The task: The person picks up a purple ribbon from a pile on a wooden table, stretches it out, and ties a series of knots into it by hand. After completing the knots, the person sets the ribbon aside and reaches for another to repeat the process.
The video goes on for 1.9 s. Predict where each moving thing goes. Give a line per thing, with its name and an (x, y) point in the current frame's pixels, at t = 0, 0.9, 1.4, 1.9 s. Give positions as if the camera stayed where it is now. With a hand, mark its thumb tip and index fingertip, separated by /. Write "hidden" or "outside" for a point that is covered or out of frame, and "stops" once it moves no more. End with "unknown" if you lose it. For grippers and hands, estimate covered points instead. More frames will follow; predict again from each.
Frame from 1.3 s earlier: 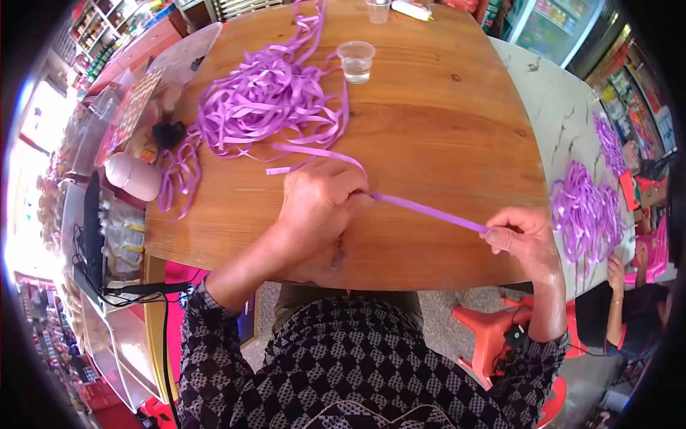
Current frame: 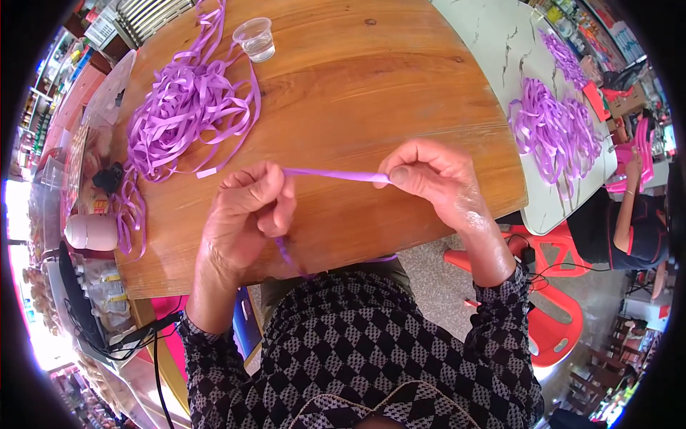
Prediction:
purple ribbon strip: (322, 174) (343, 203) (344, 201) (344, 214)
left hand: (282, 173)/(295, 189) (358, 215)/(363, 211) (350, 203)/(343, 187) (339, 196)/(348, 213)
right hand: (392, 174)/(388, 172) (360, 173)/(357, 165) (358, 184)/(354, 181) (351, 203)/(355, 176)

